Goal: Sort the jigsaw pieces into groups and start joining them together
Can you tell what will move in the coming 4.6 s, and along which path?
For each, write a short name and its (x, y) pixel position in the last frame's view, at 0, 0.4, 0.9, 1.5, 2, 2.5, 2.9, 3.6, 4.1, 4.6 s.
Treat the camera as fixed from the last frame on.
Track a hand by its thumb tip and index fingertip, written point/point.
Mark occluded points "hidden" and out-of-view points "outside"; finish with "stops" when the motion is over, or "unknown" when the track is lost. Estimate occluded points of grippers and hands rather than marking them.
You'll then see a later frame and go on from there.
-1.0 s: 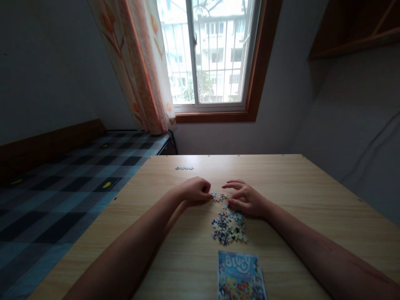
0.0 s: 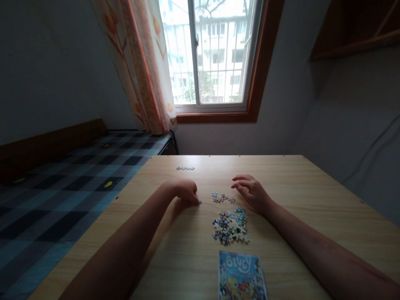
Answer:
light blue jigsaw piece: (200, 203) (199, 192) (198, 181) (197, 169) stops
left hand: (197, 205)/(190, 202) (198, 177)/(193, 180) (197, 179)/(196, 184) (202, 177)/(198, 173) (202, 176)/(195, 169) (202, 175)/(196, 174) (202, 175)/(196, 172) (211, 178)/(205, 182) (207, 183)/(205, 183) (210, 200)/(216, 194)
right hand: (236, 185)/(232, 189) (236, 185)/(232, 189) (235, 187)/(232, 190) (233, 187)/(231, 191) (233, 187)/(231, 192) (233, 187)/(231, 192) (233, 187)/(231, 191) (235, 189)/(230, 188) (237, 187)/(231, 185) (242, 198)/(233, 197)

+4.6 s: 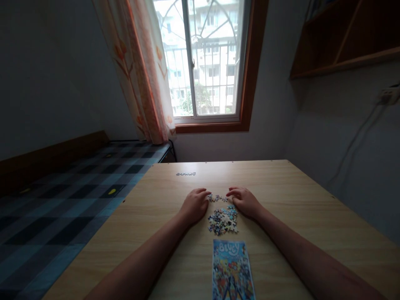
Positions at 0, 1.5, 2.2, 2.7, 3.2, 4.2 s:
left hand: (207, 200)/(212, 195) (209, 199)/(216, 198) (208, 198)/(214, 200) (212, 201)/(217, 204) stops
right hand: (234, 198)/(226, 197) (231, 198)/(224, 195) (232, 194)/(228, 199) (231, 194)/(228, 199) (235, 206)/(230, 205) (237, 202)/(232, 201)

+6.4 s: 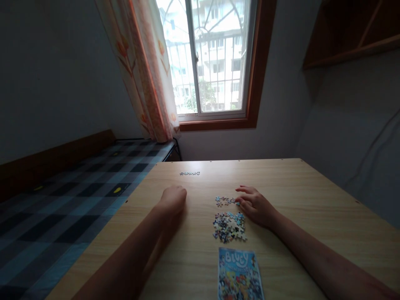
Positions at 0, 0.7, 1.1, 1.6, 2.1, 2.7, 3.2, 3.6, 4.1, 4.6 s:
left hand: (182, 199)/(182, 201) (172, 186)/(178, 178) (179, 186)/(183, 185) (177, 182)/(180, 181) (179, 179)/(180, 180) (179, 180)/(181, 180) (180, 180)/(181, 180) (178, 181)/(178, 175) (179, 181)/(181, 179) (178, 178)/(179, 175)

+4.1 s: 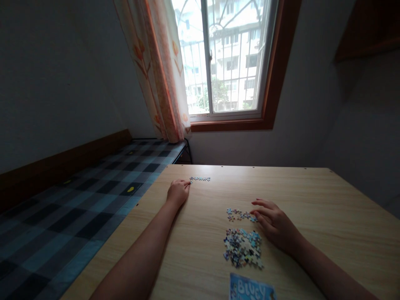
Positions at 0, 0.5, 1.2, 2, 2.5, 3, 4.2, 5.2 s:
bright blue jigsaw piece: hidden hidden hidden hidden (258, 228) (264, 216) hidden (265, 221)
left hand: (189, 185)/(191, 183) (189, 183)/(190, 179) (229, 222)/(215, 222) (231, 215)/(212, 216) stops
right hand: (256, 214)/(249, 215) (257, 213)/(251, 214) (255, 238)/(255, 234) (256, 216)/(250, 215) (260, 234)/(258, 229) (263, 213)/(262, 217) (259, 227)/(261, 228) (257, 229)/(258, 227)

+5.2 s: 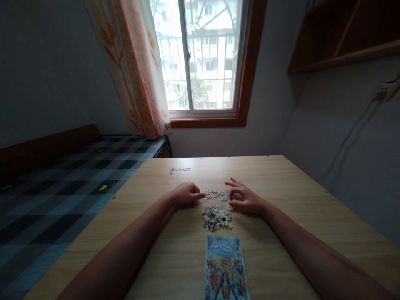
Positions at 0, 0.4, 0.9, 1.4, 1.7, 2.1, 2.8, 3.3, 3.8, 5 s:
left hand: (207, 195)/(191, 199) (207, 195)/(191, 199) (207, 195)/(191, 199) (207, 195)/(191, 199) (207, 195)/(191, 199) (206, 195)/(191, 198) (206, 195)/(191, 199) (206, 195)/(191, 199) (206, 196)/(191, 200) (188, 180)/(190, 180)
right hand: (229, 204)/(230, 203) (229, 208)/(231, 205) (231, 209)/(232, 202) (235, 213)/(232, 204) (234, 206)/(233, 201) (233, 197)/(232, 197) (235, 201)/(232, 196) (232, 204)/(231, 201) (231, 197)/(232, 199) (241, 204)/(234, 204)

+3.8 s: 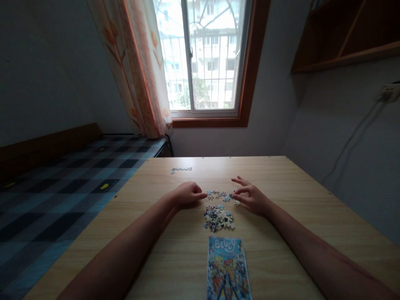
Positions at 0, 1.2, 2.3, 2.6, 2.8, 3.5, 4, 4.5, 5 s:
blue jigsaw piece: hidden hidden hidden (185, 184) (185, 184) (180, 175) stops
pale jigsaw piece: hidden hidden (235, 204) (238, 185) stops
left hand: (208, 195)/(193, 200) (189, 179)/(191, 179) (191, 184)/(187, 187) (183, 193)/(183, 190) (183, 193)/(183, 188) (185, 181)/(180, 181) (184, 180)/(180, 179) stops
right hand: (233, 197)/(233, 199) (242, 205)/(235, 204) (238, 207)/(236, 211) (240, 186)/(239, 190) (242, 184)/(241, 188) (241, 184)/(241, 188) (249, 180)/(245, 179) (245, 185)/(240, 185) (245, 186)/(239, 184)

